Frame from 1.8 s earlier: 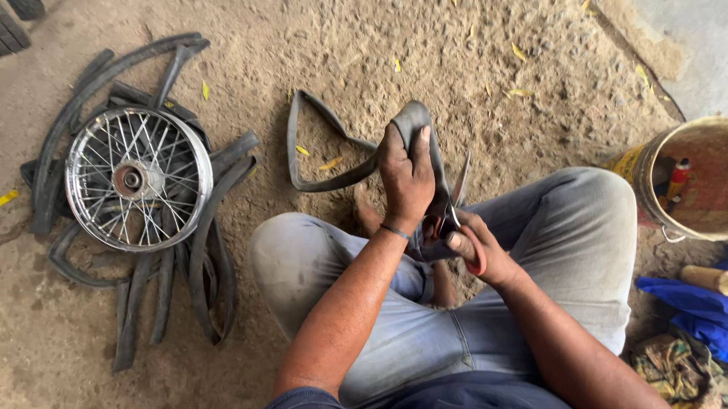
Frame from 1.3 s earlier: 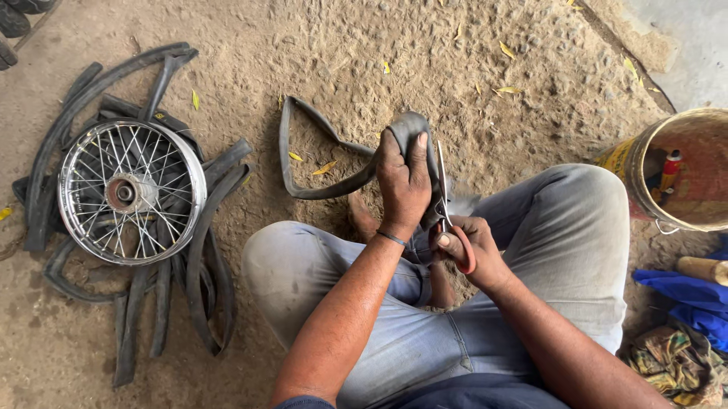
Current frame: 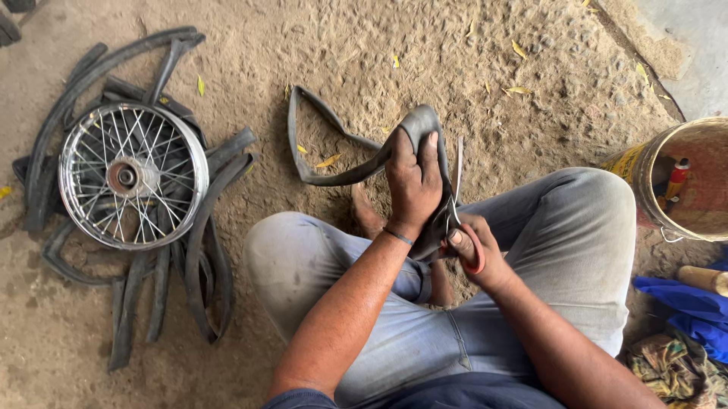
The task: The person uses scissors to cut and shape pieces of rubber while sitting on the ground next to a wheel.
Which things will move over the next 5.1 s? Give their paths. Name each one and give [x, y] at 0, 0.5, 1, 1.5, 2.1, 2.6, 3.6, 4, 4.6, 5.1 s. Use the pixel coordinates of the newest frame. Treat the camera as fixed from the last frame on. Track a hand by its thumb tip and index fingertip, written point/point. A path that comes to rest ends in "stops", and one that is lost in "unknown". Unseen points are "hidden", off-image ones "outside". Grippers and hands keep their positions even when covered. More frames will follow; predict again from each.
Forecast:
red-handled scissors: [454, 212] [460, 202] [438, 211] [431, 216] [424, 235] [434, 227] [436, 216] [442, 210] [429, 233] [418, 214]
grey rubber inner tube: [419, 122] [427, 122] [377, 111] [383, 119] [357, 122] [392, 118] [409, 121] [418, 125] [379, 110] [393, 113]
left hand: [434, 135]/[423, 125] [441, 138]/[433, 130] [396, 117]/[401, 114] [393, 111]/[399, 103] [361, 117]/[401, 98] [401, 122]/[441, 113] [395, 134]/[442, 127] [401, 134]/[447, 134] [368, 115]/[381, 101] [351, 115]/[394, 119]
right hand: [452, 234]/[435, 230] [452, 227]/[440, 226] [426, 246]/[445, 244] [435, 237]/[453, 235] [412, 272]/[419, 234] [421, 259]/[430, 242] [415, 244]/[435, 235] [422, 235]/[442, 237] [415, 265]/[421, 239] [412, 249]/[431, 229]

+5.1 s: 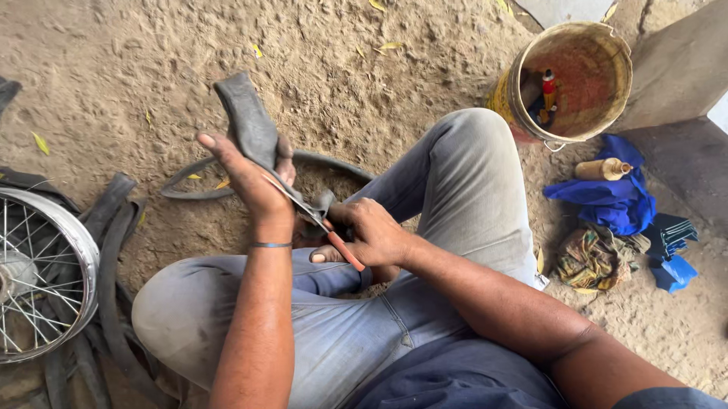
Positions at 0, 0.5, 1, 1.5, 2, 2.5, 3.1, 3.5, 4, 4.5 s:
red-handled scissors: [320, 220] [331, 218] [336, 215] [340, 239] [341, 230] [339, 229] [340, 229] [337, 219] [350, 202] [342, 223]
grey rubber inner tube: [253, 127] [273, 120] [284, 130] [197, 148] [220, 143] [220, 145] [239, 148] [244, 142] [270, 133] [222, 139]
left hand: [200, 146]/[260, 131] [249, 148]/[290, 127] [249, 144]/[306, 139] [210, 144]/[225, 107] [215, 146]/[264, 109] [225, 154]/[272, 110] [240, 152]/[287, 114] [245, 146]/[293, 116] [274, 143]/[314, 116] [227, 135]/[270, 111]
right hand: [325, 258]/[339, 229] [326, 258]/[341, 228] [335, 254]/[351, 239] [343, 274]/[345, 247] [341, 273]/[344, 246] [335, 265]/[350, 242] [333, 261]/[349, 246] [334, 252]/[350, 241] [342, 241]/[354, 228] [345, 261]/[344, 237]

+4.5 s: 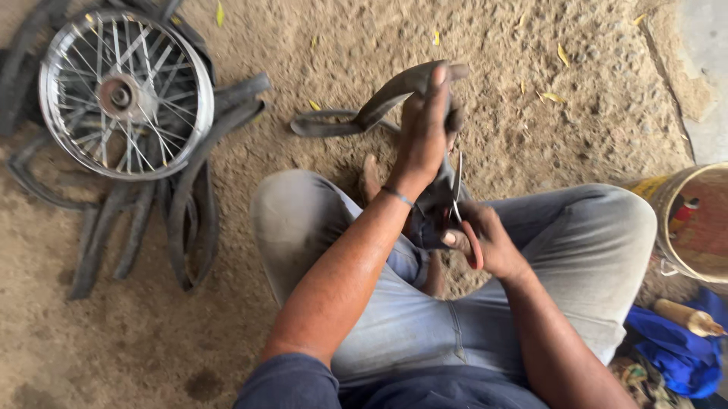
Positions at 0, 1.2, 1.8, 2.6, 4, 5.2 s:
grey rubber inner tube: [417, 78] [437, 103] [453, 107] [416, 81] [473, 109] [473, 110]
left hand: [437, 75]/[465, 77] [445, 93]/[491, 102] [463, 112]/[503, 114] [435, 85]/[441, 65] [460, 100]/[500, 95] [447, 95]/[497, 101]
right hand: [444, 243]/[446, 222] [439, 240]/[450, 226] [451, 241]/[453, 222] [426, 239]/[446, 224] [437, 235]/[449, 233] [438, 243]/[450, 220]

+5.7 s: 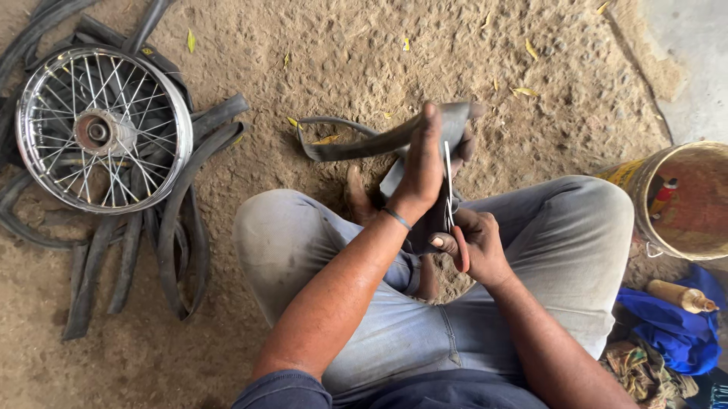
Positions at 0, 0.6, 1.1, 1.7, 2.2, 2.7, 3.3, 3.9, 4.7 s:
red-handled scissors: [449, 208] [448, 214] [451, 207] [437, 206] [451, 209] [449, 203] [439, 219] [443, 212] [458, 209]
grey rubber inner tube: [449, 120] [445, 117] [452, 119] [403, 100] [450, 111] [448, 113] [402, 104] [411, 111] [436, 124]
left hand: [434, 108]/[477, 109] [424, 96]/[469, 100] [434, 110]/[478, 108] [417, 99]/[428, 75] [428, 100]/[468, 95] [431, 107]/[475, 103] [420, 93]/[441, 80] [427, 100]/[467, 99] [446, 107]/[481, 111]
right hand: [432, 237]/[446, 228] [425, 247]/[432, 230] [430, 238]/[440, 224] [420, 241]/[438, 228] [428, 241]/[435, 217] [427, 233]/[439, 223] [425, 251]/[430, 228] [423, 243]/[430, 228] [434, 239]/[435, 224]

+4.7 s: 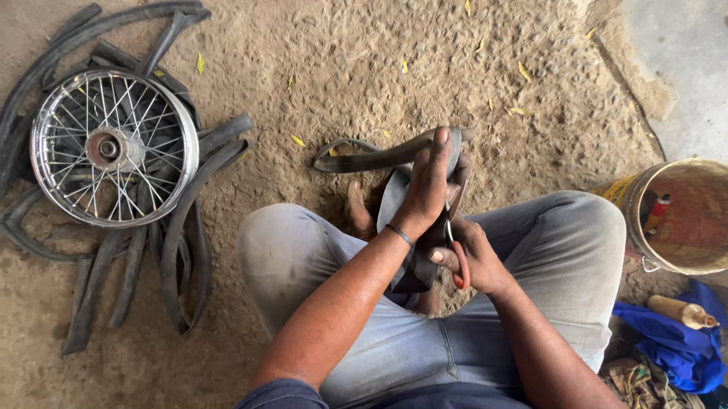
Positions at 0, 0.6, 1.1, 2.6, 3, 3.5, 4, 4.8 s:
red-handled scissors: [449, 225] [432, 218] [433, 226] [435, 224] [435, 226] [426, 217] [394, 221] [425, 220]
grey rubber inner tube: [423, 144] [419, 132] [429, 139] [428, 132] [435, 142] [424, 152] [374, 145] [414, 135]
left hand: [432, 129]/[466, 131] [432, 129]/[446, 125] [412, 124]/[456, 132] [412, 114]/[452, 120] [418, 128]/[462, 131] [402, 133]/[451, 140] [371, 132]/[390, 136] [388, 119]/[435, 121]
right hand: [426, 255]/[428, 240] [411, 249]/[434, 246] [413, 253]/[423, 240] [412, 254]/[422, 237] [416, 251]/[424, 233] [409, 249]/[431, 235] [403, 248]/[407, 247] [403, 248]/[409, 231]

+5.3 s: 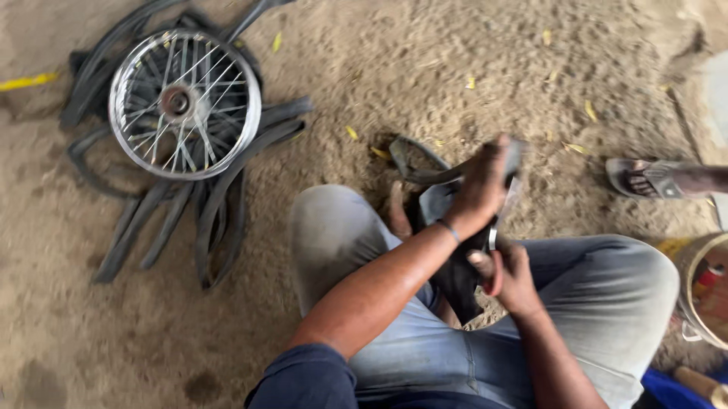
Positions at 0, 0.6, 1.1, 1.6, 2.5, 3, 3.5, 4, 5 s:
red-handled scissors: [494, 234] [501, 235] [495, 230] [497, 229] [486, 239] [480, 242] [486, 234] [495, 242] [471, 248]
grey rubber inner tube: [510, 157] [516, 167] [492, 126] [512, 120] [492, 133] [485, 137] [499, 141] [509, 154] [472, 180]
left hand: [505, 141]/[534, 154] [513, 143]/[524, 164] [522, 135]/[518, 115] [529, 146]/[538, 121] [516, 134]/[522, 128] [507, 129]/[520, 131] [483, 131]/[516, 141] [497, 142]/[526, 154] [479, 143]/[493, 138]
right hand: [472, 253]/[474, 246] [479, 248]/[485, 249] [475, 249]/[490, 256] [476, 253]/[494, 260] [463, 265]/[468, 238] [461, 263]/[470, 244] [462, 256]/[467, 242] [473, 254]/[479, 242] [449, 263]/[467, 256]

